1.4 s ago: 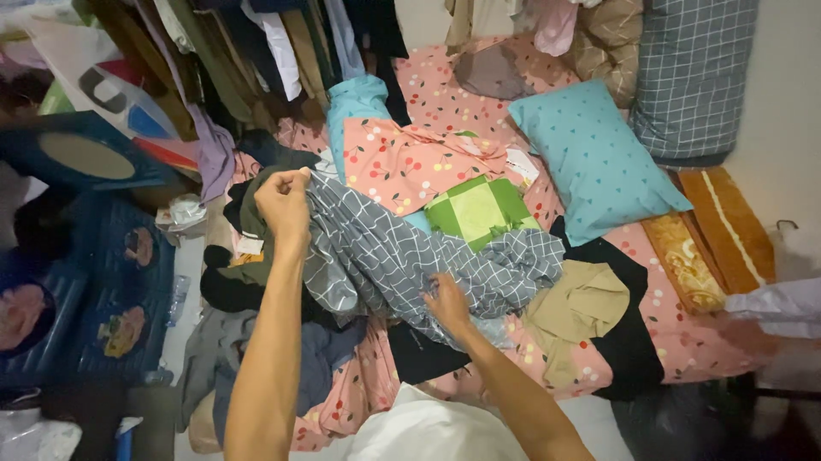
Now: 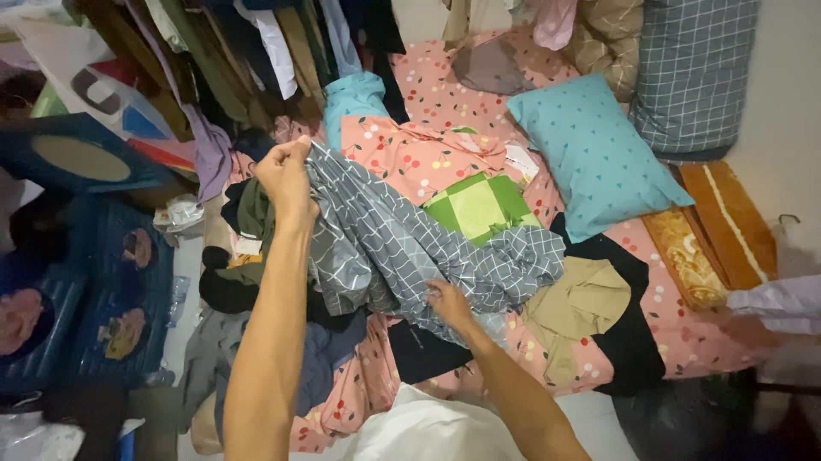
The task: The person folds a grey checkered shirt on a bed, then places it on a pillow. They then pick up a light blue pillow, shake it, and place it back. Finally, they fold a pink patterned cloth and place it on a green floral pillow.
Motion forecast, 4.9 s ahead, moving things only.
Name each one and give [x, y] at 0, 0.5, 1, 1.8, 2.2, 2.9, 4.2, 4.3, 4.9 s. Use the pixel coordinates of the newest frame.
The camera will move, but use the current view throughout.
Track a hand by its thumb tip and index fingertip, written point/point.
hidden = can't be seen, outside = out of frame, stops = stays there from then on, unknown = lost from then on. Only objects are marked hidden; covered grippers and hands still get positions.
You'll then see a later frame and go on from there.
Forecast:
grey checkered cloth: [403, 251] [411, 253] [407, 249] [412, 253] [414, 252] [414, 257] [417, 268] [415, 268] [434, 281]
left hand: [308, 136]/[305, 141] [307, 143]/[303, 148] [299, 149]/[296, 153] [309, 152]/[307, 157] [315, 157]/[311, 161] [308, 160]/[305, 164] [320, 167]/[318, 170] [318, 169]/[315, 172] [392, 202]/[378, 190]
right hand: [428, 300]/[426, 286] [464, 278]/[467, 277] [439, 276]/[433, 272] [440, 269]/[443, 256] [436, 266]/[445, 251] [467, 280]/[466, 264] [496, 284]/[493, 266] [500, 282]/[496, 265] [483, 244]/[474, 238]

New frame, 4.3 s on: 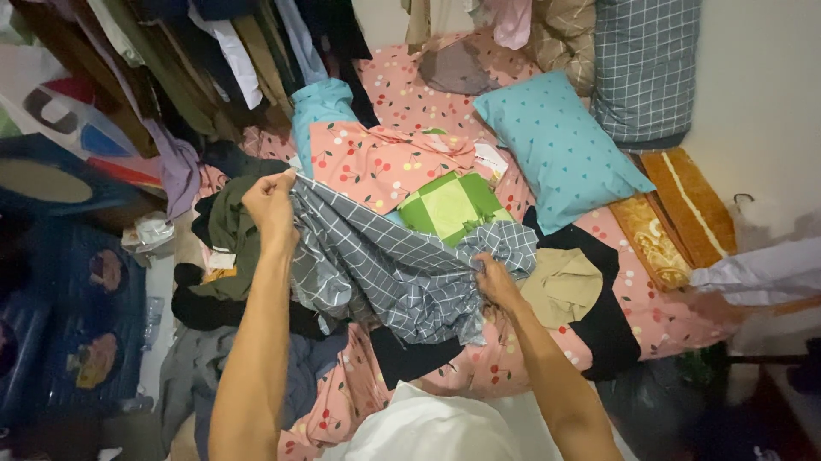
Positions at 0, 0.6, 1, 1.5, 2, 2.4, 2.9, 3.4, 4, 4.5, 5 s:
grey checkered cloth: [395, 266] [415, 277] [423, 279] [426, 284] [431, 288] [430, 288] [429, 284] [420, 284] stops
left hand: [292, 172]/[290, 175] [368, 201]/[354, 190] [427, 248]/[421, 239] [439, 255]/[439, 241] [460, 270]/[457, 251] [467, 275]/[465, 265] [482, 279]/[475, 273] [484, 271]/[482, 269] [483, 268]/[493, 257] [479, 279]/[490, 260] [474, 268]/[474, 267]
right hand: [480, 276]/[475, 259] [461, 239]/[452, 234] [437, 243]/[432, 240] [449, 252]/[449, 253] [465, 271]/[469, 268] [486, 278]/[487, 275] [492, 279]/[487, 275] [497, 263]/[494, 268] [496, 253]/[496, 266] [495, 280]/[490, 272] [500, 272]/[497, 268]

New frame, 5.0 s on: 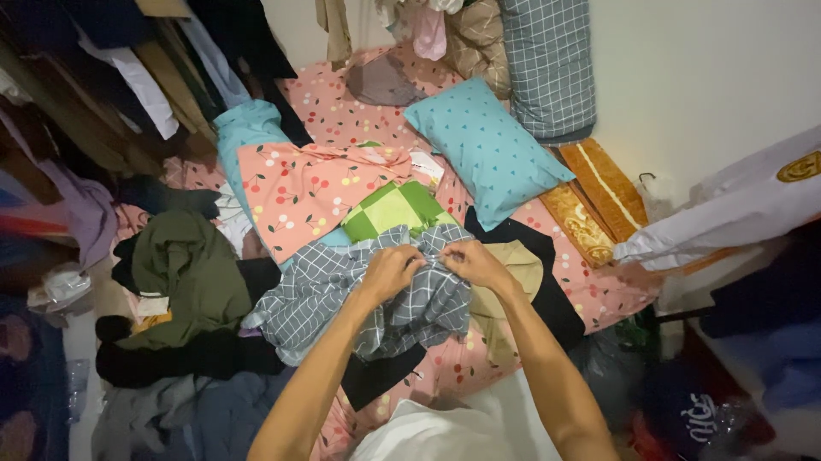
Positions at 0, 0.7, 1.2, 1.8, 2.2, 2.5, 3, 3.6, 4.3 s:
left hand: [420, 264]/[420, 264] [414, 255]/[415, 255] [411, 249]/[411, 249] [408, 248]/[409, 249] [410, 252]/[411, 252] [398, 250]/[400, 250] [399, 256]/[402, 254] [382, 248]/[376, 220] [356, 285]/[344, 243]
right hand: [446, 264]/[442, 261] [443, 262]/[435, 258] [425, 273]/[436, 247] [420, 267]/[421, 262] [420, 258]/[421, 252] [435, 255]/[436, 249] [444, 264]/[443, 254] [426, 262]/[428, 260] [372, 277]/[375, 273]

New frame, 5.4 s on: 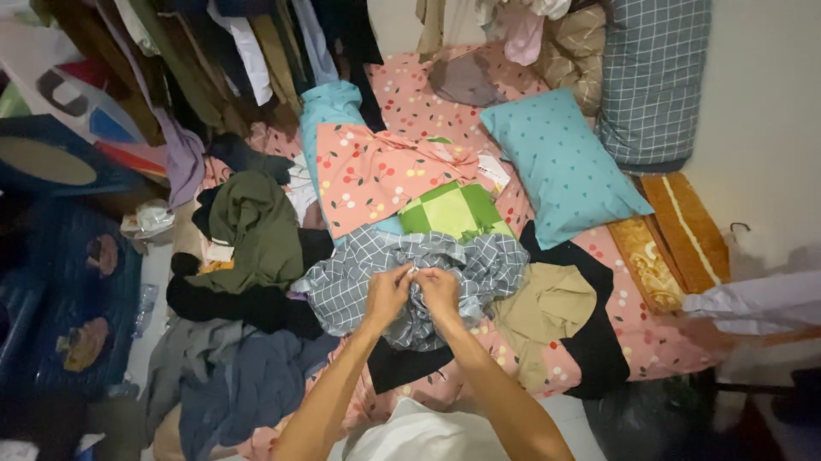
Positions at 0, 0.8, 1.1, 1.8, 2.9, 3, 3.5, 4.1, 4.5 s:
grey checkered cloth: [408, 282] [414, 282] [421, 289] [448, 292] [492, 275] [491, 275] [513, 270] [475, 258] [409, 234]
left hand: [410, 277]/[413, 267] [418, 300]/[424, 260] [421, 274]/[432, 256] [485, 263]/[483, 251] [429, 250]/[424, 244] [425, 242]/[420, 237] [418, 225]/[423, 213] [361, 213]/[375, 202] [304, 186]/[313, 170]
right hand: [417, 275]/[415, 274] [434, 275]/[444, 266] [461, 293]/[458, 279] [555, 246]/[545, 238] [663, 197]/[654, 175] [670, 198]/[662, 174] [702, 182]/[703, 157] [638, 177]/[638, 146] [568, 173]/[570, 144]

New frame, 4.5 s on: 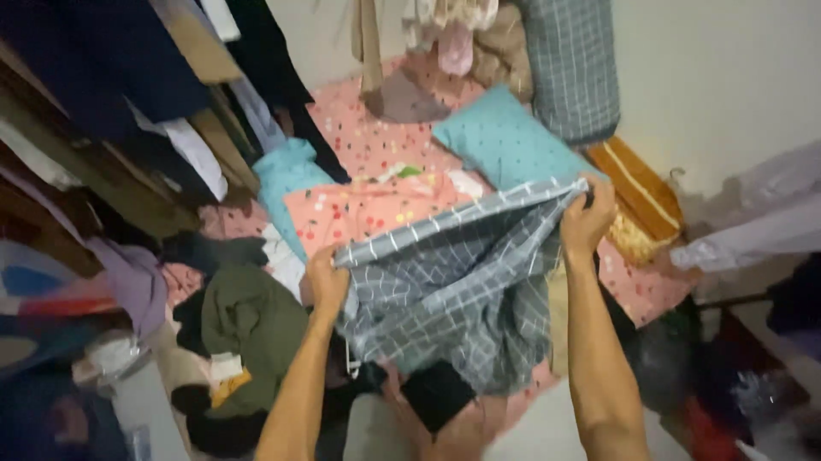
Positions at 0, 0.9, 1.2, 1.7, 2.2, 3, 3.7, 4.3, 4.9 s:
grey checkered cloth: [462, 282] [529, 271] [596, 276] [616, 273] [618, 210] [573, 208] [554, 216] [562, 222] [565, 223]
left hand: [337, 265]/[341, 247] [357, 195]/[361, 190] [414, 182]/[417, 163] [429, 146]/[427, 141] [441, 81]/[448, 78] [408, 86]/[414, 79] [566, 118]/[569, 120] [585, 140]/[581, 124] [583, 133]/[581, 130]
right hand: [582, 200]/[579, 178] outside outside outside outside outside [599, 176]/[608, 132] [608, 178]/[607, 157] [627, 184]/[627, 159]

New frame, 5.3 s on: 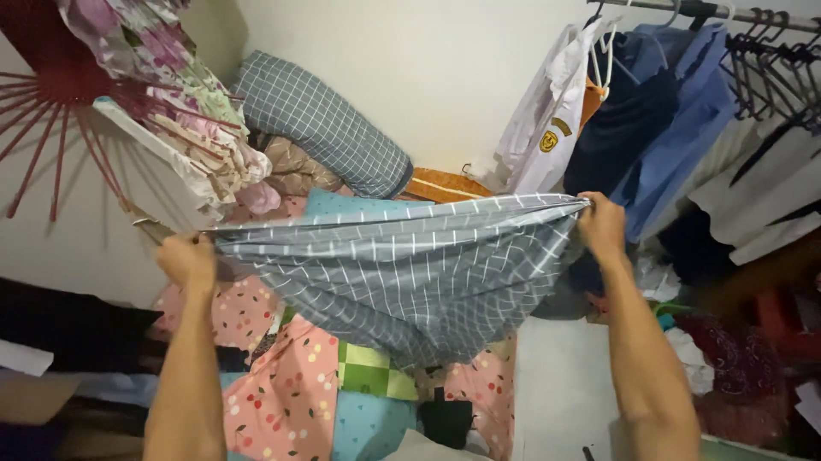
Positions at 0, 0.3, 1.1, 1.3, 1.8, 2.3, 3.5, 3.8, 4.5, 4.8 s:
grey checkered cloth: [417, 275] [413, 281] [406, 274] [413, 280] [415, 307] [402, 255] [368, 267] [361, 301] [370, 317] [360, 318]
left hand: [201, 240]/[200, 239] [192, 227]/[188, 234] [185, 206]/[169, 196] [196, 214]/[201, 223] [235, 268]/[236, 261] [162, 150]/[185, 129] [160, 301]/[162, 293] [144, 370]/[148, 356] [163, 400]/[161, 389] [164, 409]/[163, 395]
right hand: [591, 210]/[580, 199] [602, 206]/[592, 193] [605, 205]/[603, 198] [598, 209]/[592, 196] [566, 250]/[567, 238] [585, 144]/[586, 134] [525, 263]/[525, 249] [517, 327]/[509, 323] [513, 316]/[505, 314] [508, 316]/[504, 313]

